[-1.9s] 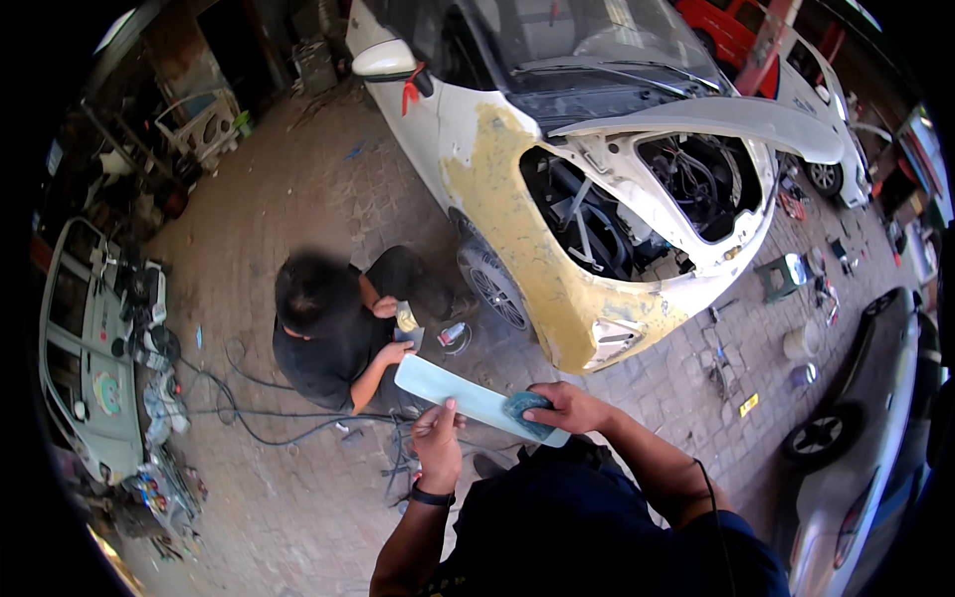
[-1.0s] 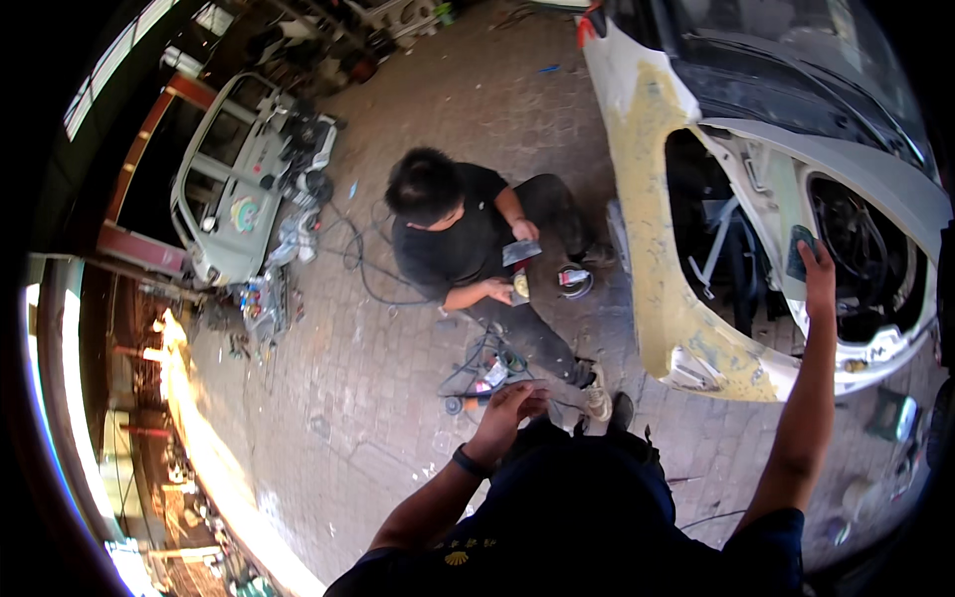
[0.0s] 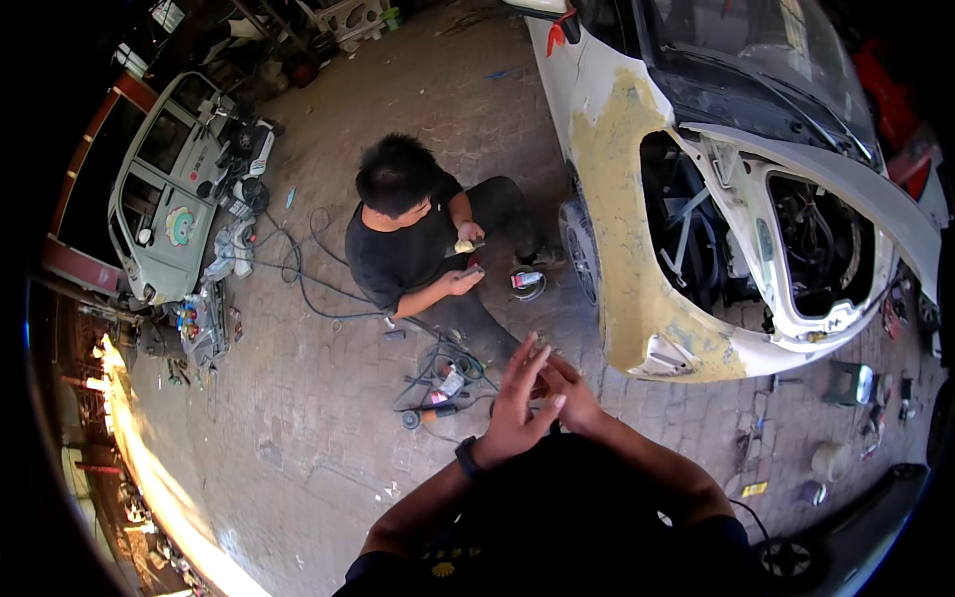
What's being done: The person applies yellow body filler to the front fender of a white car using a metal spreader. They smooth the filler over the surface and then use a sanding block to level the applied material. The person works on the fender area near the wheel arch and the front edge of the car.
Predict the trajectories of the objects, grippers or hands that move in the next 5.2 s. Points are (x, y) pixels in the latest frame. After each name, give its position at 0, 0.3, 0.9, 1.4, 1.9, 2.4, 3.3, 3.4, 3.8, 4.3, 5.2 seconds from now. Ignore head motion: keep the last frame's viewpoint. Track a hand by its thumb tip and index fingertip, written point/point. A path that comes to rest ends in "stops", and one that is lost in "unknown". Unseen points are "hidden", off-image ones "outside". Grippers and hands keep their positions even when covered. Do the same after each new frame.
left hand: (559, 396)/(548, 350) (555, 408)/(551, 335) (467, 362)/(491, 356) (482, 353)/(504, 350) (543, 291)/(559, 292) (558, 290)/(573, 294) (554, 292)/(570, 296) (559, 288)/(575, 290) (640, 180)/(620, 150) (643, 189)/(619, 152) (643, 146)/(619, 81)
right hand: (542, 377)/(532, 361) (532, 365)/(512, 337) (567, 334)/(583, 298) (632, 169)/(648, 134) (633, 214)/(629, 173) (639, 189)/(648, 145) (628, 212)/(637, 169) (627, 200)/(637, 159) (645, 251)/(649, 217) (653, 280)/(662, 251) (655, 290)/(662, 267)

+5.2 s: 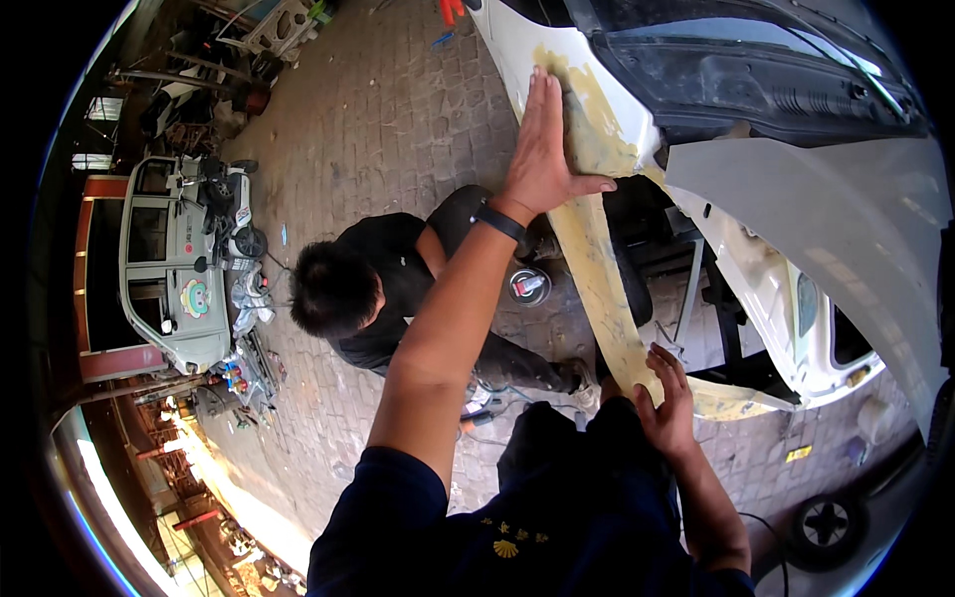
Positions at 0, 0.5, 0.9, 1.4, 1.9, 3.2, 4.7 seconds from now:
long pale blue flexible strip: (777, 284) (796, 325) (796, 309) (756, 328) (593, 241) (572, 199) (627, 285)
left hand: (612, 176)/(547, 75) (582, 241)/(534, 194) (567, 339)/(547, 303) (607, 388)/(616, 338) (552, 229)/(556, 221) (549, 192)/(556, 186) (613, 182)/(585, 178)
right hand: (641, 387)/(653, 355) (795, 338)/(803, 320) (804, 312)/(811, 285) (794, 381)/(792, 367) (622, 284)/(617, 248) (627, 229)/(620, 201) (663, 363)/(669, 330)

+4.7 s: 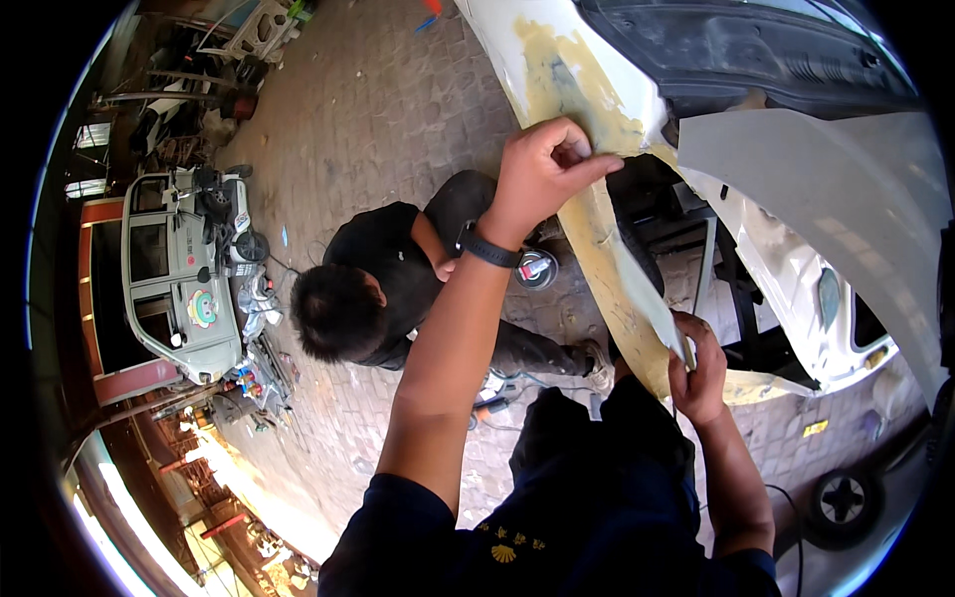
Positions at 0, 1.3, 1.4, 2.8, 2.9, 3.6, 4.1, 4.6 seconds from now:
long pale blue flexible strip: (634, 273) (644, 163) (636, 164) (693, 302) (682, 305) (712, 290) (652, 337) hidden
left hand: (611, 163)/(580, 161) (629, 301)/(613, 256) (628, 302)/(614, 258) (603, 314)/(626, 271) (600, 304)/(623, 262) (546, 396)/(541, 366) (499, 428)/(506, 400) (453, 508)/(426, 462)
right hand: (676, 355)/(682, 320) (675, 215)/(674, 203) (674, 214)/(674, 203) (701, 342)/(704, 337) (691, 354)/(697, 339) (715, 355)/(748, 324) (643, 360)/(662, 326) (463, 421)/(460, 406)

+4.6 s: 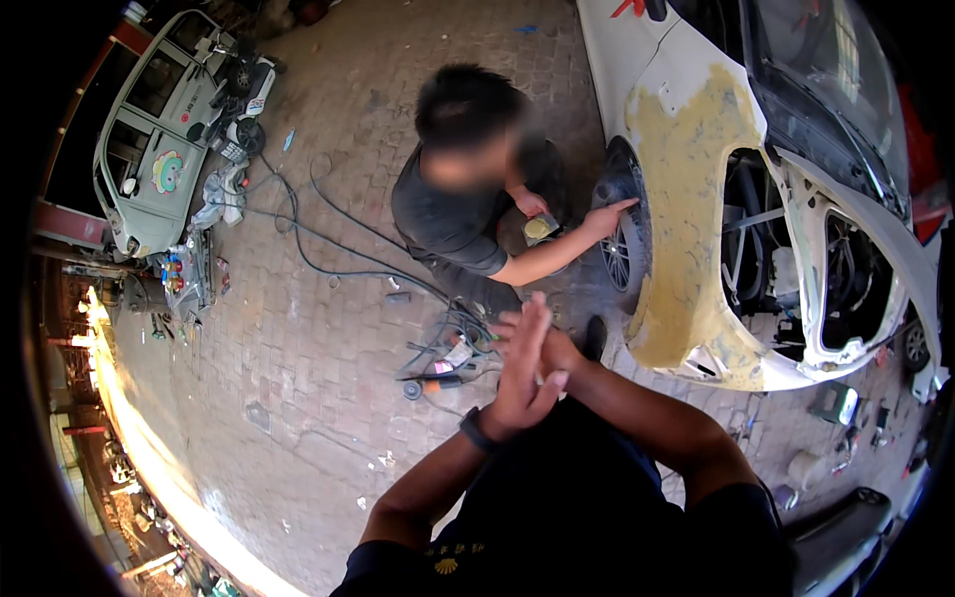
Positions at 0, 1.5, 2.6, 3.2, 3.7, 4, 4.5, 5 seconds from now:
metal filler spreader: (540, 227) (540, 227) (540, 227) (540, 227) (540, 227) (540, 227) (540, 227) (548, 265)
metal filler spreader: (531, 259) (531, 259) (531, 259) (531, 259) (531, 259) (531, 259) (520, 299) (539, 296)
left hand: (562, 375)/(545, 310) (439, 401)/(443, 407) (487, 320)/(487, 310) (466, 246)/(468, 239) (464, 234)/(467, 224) (457, 233)/(460, 223) (491, 225)/(495, 216) (544, 236)/(567, 227)
right hand: (530, 316)/(509, 313) (736, 469)/(756, 466) (567, 333)/(567, 340) (521, 343)/(519, 352) (504, 328)/(503, 335) (495, 318)/(505, 322) (505, 302)/(507, 308) (525, 300)/(535, 301)

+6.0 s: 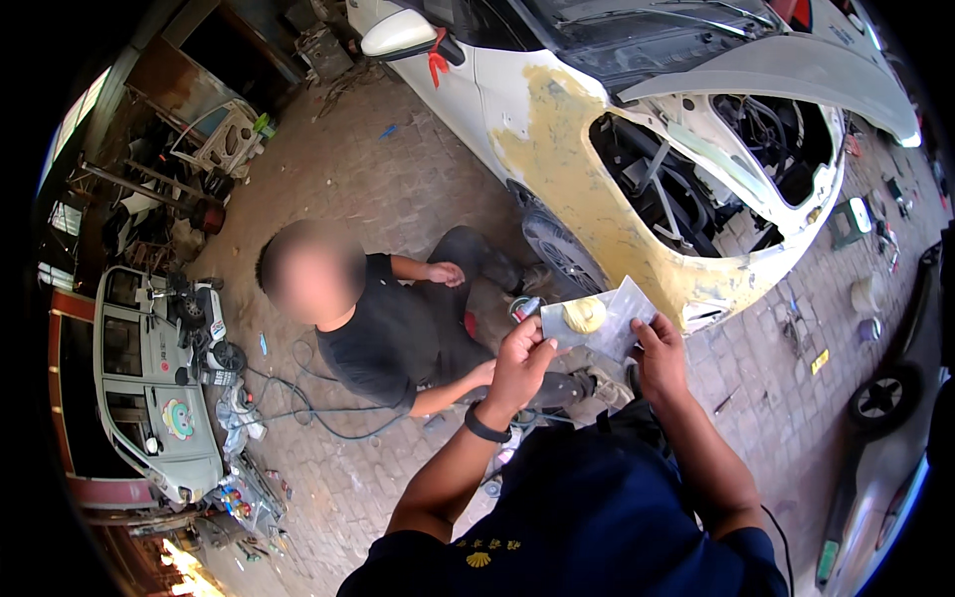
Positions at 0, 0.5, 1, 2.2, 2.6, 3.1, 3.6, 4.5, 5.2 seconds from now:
metal filler spreader: (575, 319) (613, 340) (602, 346) (579, 319) (592, 313) (596, 327) (625, 333) (615, 294) (623, 310)
metal filler spreader: (624, 318) (626, 328) (649, 306) (624, 312) (617, 318) (632, 296) (659, 313) (628, 350) (642, 335)
left hand: (555, 341)/(564, 321) (593, 360)/(579, 369) (573, 341)/(583, 334) (559, 338)/(571, 334) (571, 331)/(582, 321) (583, 329)/(590, 322) (597, 327)/(607, 325) (577, 313)/(589, 319) (589, 364)/(608, 327)
right hand: (634, 323)/(629, 316) (635, 326)/(628, 323) (656, 323)/(655, 319) (636, 344)/(618, 326) (641, 337)/(616, 323) (648, 328)/(623, 311) (672, 326)/(655, 310) (656, 313)/(640, 292) (660, 315)/(647, 312)

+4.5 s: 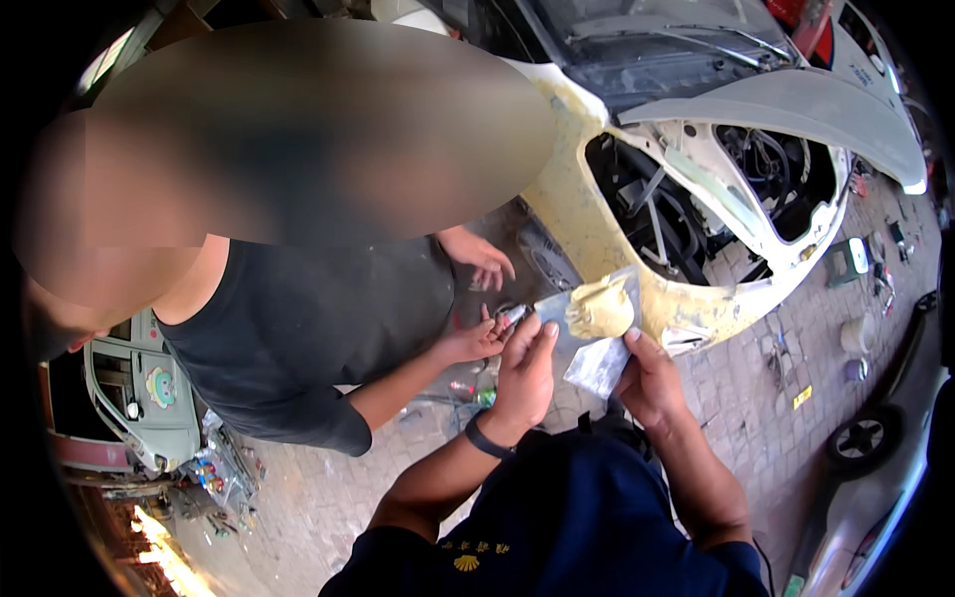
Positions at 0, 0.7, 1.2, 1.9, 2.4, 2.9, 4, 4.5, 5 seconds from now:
metal filler spreader: (585, 309) (594, 325) (520, 363) (493, 193) (498, 192) (476, 158) (439, 169) stops
metal filler spreader: (600, 364) (614, 351) (571, 319) (553, 199) (520, 182) (571, 143) (544, 168) (587, 125) (569, 144)
left hand: (552, 324)/(563, 330) (560, 374)/(581, 340) (484, 354)/(502, 356) (467, 196)/(478, 201) (487, 203)/(481, 208) (465, 142)/(472, 153) (440, 148)/(442, 161) stops
right hand: (631, 332)/(618, 309) (635, 334)/(622, 330) (597, 326)/(585, 315) (568, 190)/(561, 185) (533, 172)/(525, 170) (567, 152)/(582, 136) (523, 175)/(529, 158) (566, 139)/(575, 118) (545, 156)/(555, 136)

